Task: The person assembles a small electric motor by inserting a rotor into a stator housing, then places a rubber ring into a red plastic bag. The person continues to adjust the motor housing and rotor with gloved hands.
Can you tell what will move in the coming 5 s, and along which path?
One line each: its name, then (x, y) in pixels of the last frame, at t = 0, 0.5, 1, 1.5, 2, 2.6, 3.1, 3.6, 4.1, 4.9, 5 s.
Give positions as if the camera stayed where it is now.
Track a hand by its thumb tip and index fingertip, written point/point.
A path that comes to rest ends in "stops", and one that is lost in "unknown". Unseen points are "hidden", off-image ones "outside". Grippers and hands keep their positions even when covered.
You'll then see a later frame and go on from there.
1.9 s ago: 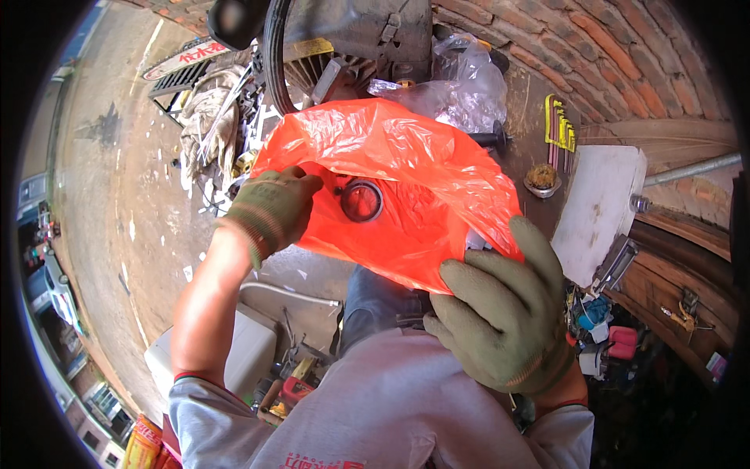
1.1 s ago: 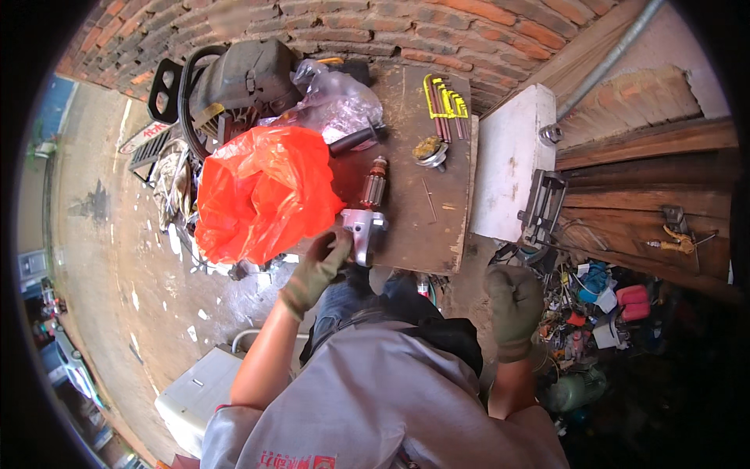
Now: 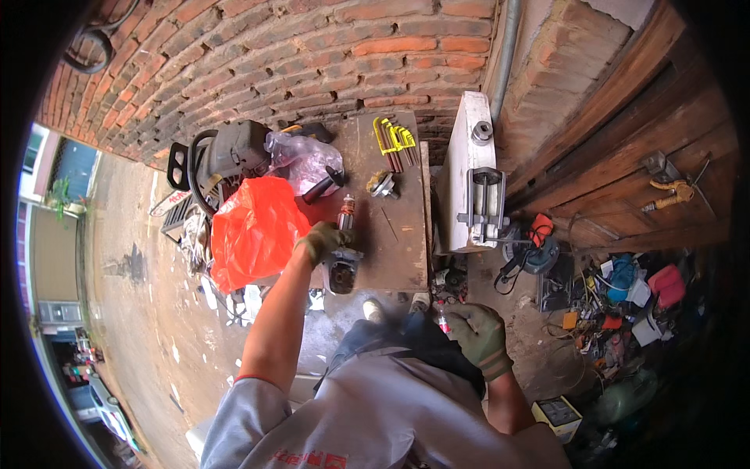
silver motor housing with rotor: (343, 256) (356, 296) (333, 334) (325, 348) (334, 348) (334, 341) (337, 336) (337, 337) (319, 332) (306, 337) (306, 341)
thin copper-colored hex key: (389, 224) (389, 224) (389, 224) (389, 224) (389, 224) (389, 224) (389, 224) (389, 224) (389, 224) (345, 309) (329, 325)
left hand: (354, 239)/(350, 241) (325, 256)/(359, 254) (334, 283)/(352, 298) (335, 298)/(360, 306) (345, 301)/(372, 306) (346, 294)/(369, 300) (349, 291)/(372, 292) (348, 288)/(370, 290) (318, 291)/(335, 298) (306, 288)/(311, 307) (304, 288)/(313, 306)
right hand: (451, 317)/(449, 311) (401, 298)/(393, 290) (378, 322)/(372, 306) (348, 337)/(324, 308) (344, 338)/(307, 310) (343, 331)/(314, 305) (344, 322)/(312, 299) (342, 317)/(310, 295) (414, 233)/(426, 217) (359, 313)/(349, 300) (348, 331)/(331, 317)

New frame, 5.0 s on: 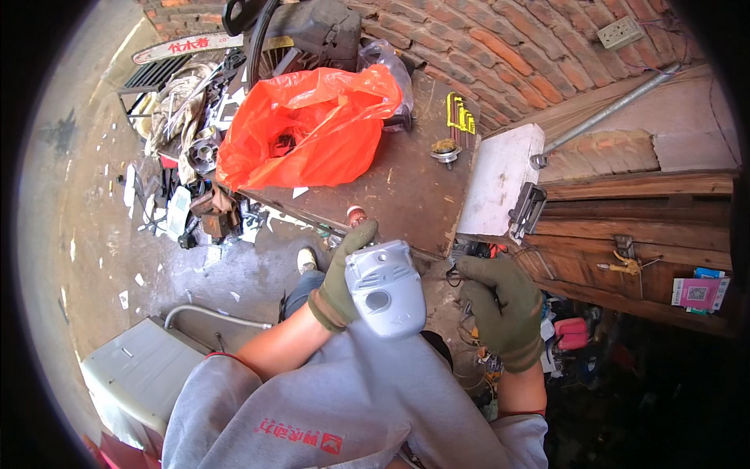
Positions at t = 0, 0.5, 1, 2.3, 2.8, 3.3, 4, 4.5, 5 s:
silver motor housing with rotor: (382, 285) (377, 281) (378, 275) (384, 286) (377, 266) (383, 271) (379, 281) (370, 288) (369, 276)
thin copper-colored hex key: (438, 271) (400, 283) (389, 282) (403, 303) (415, 284) (424, 292) (420, 311) (409, 316) (404, 294)
left hand: (366, 220)/(388, 245) (364, 217)/(383, 239) (355, 216)/(388, 240) (373, 230)/(403, 246) (333, 222)/(361, 236) (343, 223)/(375, 236) (335, 235)/(369, 238) (319, 253)/(356, 244) (336, 228)/(359, 243)
right hand: (474, 281)/(466, 264) (436, 321)/(432, 288) (411, 341)/(399, 307) (435, 353)/(413, 331) (432, 316)/(426, 292) (439, 318)/(443, 299) (433, 337)/(442, 310) (412, 339)/(433, 310) (417, 321)/(433, 302)

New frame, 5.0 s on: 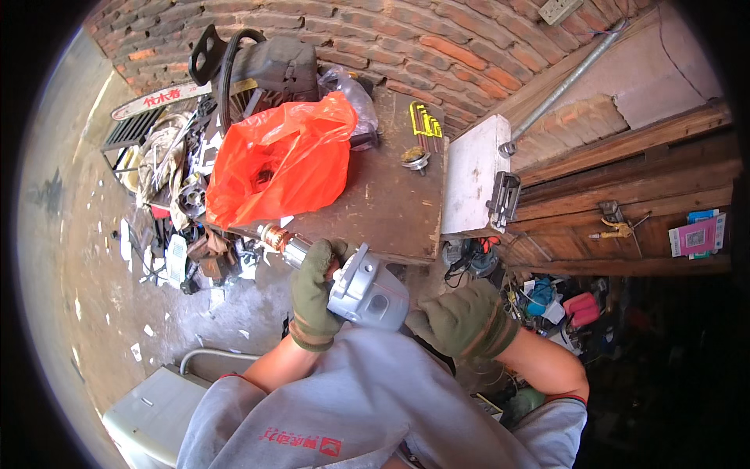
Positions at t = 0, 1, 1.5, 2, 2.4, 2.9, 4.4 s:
silver motor housing with rotor: (357, 286) (358, 274) (356, 271) (352, 273) (348, 274) (353, 273) (358, 291)
thin copper-colored hex key: (394, 298) (395, 280) (392, 280) (385, 284) (380, 285) (386, 286) (365, 279)
left hand: (320, 247)/(343, 258) (309, 233)/(342, 234) (310, 232)/(339, 233) (306, 237)/(329, 236) (300, 242)/(326, 236) (315, 238)/(337, 241) (332, 240)/(357, 253)
right hand: (411, 320)/(422, 301) (412, 301)/(422, 279) (416, 297)/(426, 289) (409, 306)/(412, 310) (405, 303)/(404, 302) (408, 304)/(406, 301) (381, 272)/(392, 261)

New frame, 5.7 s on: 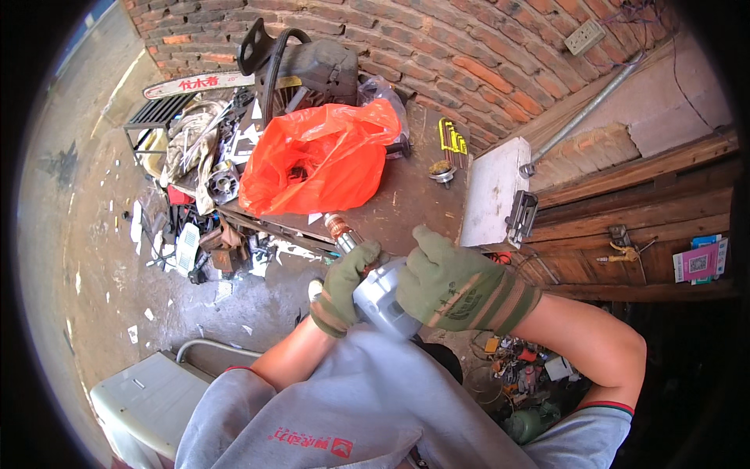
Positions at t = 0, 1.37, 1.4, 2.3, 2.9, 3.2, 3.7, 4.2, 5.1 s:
silver motor housing with rotor: (380, 293) (377, 288) (377, 288) (384, 291) (387, 291) (387, 291) (379, 277) (373, 281) (392, 291)
thin copper-colored hex key: hidden (388, 276) (388, 276) hidden hidden (399, 281) (390, 267) (420, 272) hidden
left hand: (364, 245)/(380, 255) (364, 233)/(381, 246) (363, 232)/(382, 245) (377, 249)/(399, 245) (383, 248)/(402, 245) (381, 238)/(396, 251) (358, 214)/(390, 230) (361, 215)/(404, 232) (385, 243)/(400, 243)
right hand: (420, 292)/(425, 280) (415, 277)/(424, 267) (416, 276)/(424, 267) (422, 284)/(422, 276) (422, 285)/(424, 275) (425, 289)/(434, 280) (396, 272)/(411, 219) (414, 285)/(412, 222) (429, 265)/(415, 240)

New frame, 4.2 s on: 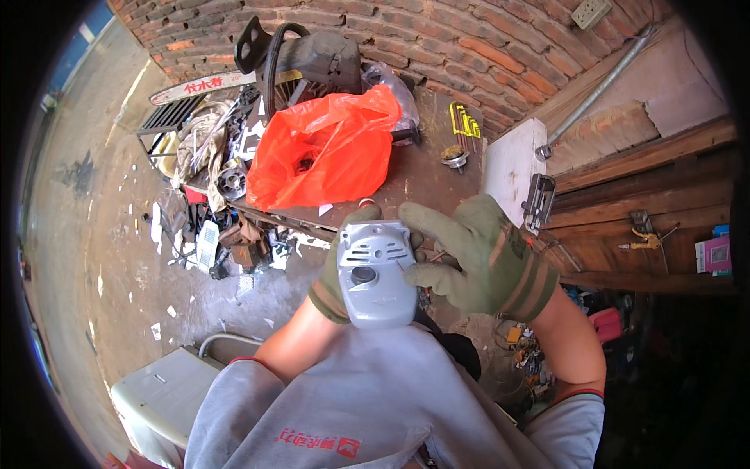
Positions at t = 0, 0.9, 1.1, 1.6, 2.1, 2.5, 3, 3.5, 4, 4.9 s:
silver motor housing with rotor: (377, 272) (397, 282) (393, 283) (390, 287) (389, 286) (388, 277) (389, 279) (393, 278) (402, 282) (399, 280)
thin copper-colored hex key: (420, 263) hidden hidden hidden (403, 277) (397, 269) (397, 266) (416, 271) (417, 275) (418, 266)
left hand: (364, 205)/(407, 221) (388, 233)/(403, 232) (391, 228)/(410, 227) (385, 240)/(409, 236) (379, 223)/(398, 238) (366, 212)/(399, 234) (369, 210)/(404, 233) (383, 209)/(415, 232) (392, 216)/(420, 234) (378, 218)/(396, 236)
right hand: (415, 276)/(409, 210) (433, 255)/(417, 229) (427, 268)/(425, 257) (428, 280)/(433, 277) (420, 286)/(442, 274) (403, 278)/(438, 266) (406, 278)/(432, 261) (428, 286)/(450, 266) (441, 276)/(453, 266) (420, 277)/(449, 264)

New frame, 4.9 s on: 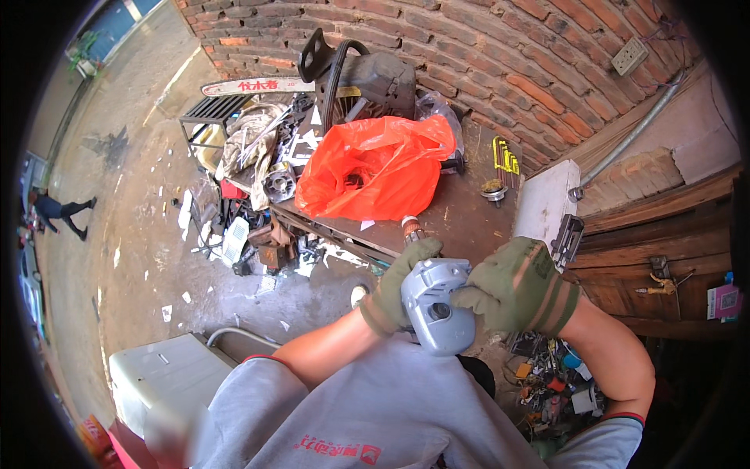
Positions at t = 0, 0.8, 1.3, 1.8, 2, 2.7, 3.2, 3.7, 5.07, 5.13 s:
silver motor housing with rotor: (436, 300) (423, 289) (433, 300) (435, 301) (437, 301) (438, 293) (433, 297) (441, 301) (442, 311) (442, 311)
thin copper-colored hex key: (457, 288) (461, 291) (454, 289) (456, 286) (457, 285) (460, 281) (454, 284) (459, 282) (465, 306) (465, 305)
left hand: (424, 240)/(440, 258) (418, 232)/(444, 255) (427, 239)/(452, 259) (435, 252)/(450, 251) (442, 245)/(457, 254) (438, 239)/(454, 256) (445, 243)/(468, 256) (438, 241)/(459, 256) (440, 252)/(468, 274) (442, 252)/(466, 272)
right hand: (458, 299)/(485, 290) (468, 306)/(474, 300) (468, 299)/(480, 291) (489, 296)/(491, 291) (481, 292)/(482, 285) (480, 285)/(487, 278) (471, 291)/(484, 282) (475, 292)/(490, 281) (473, 318)/(495, 302) (471, 320)/(495, 303)

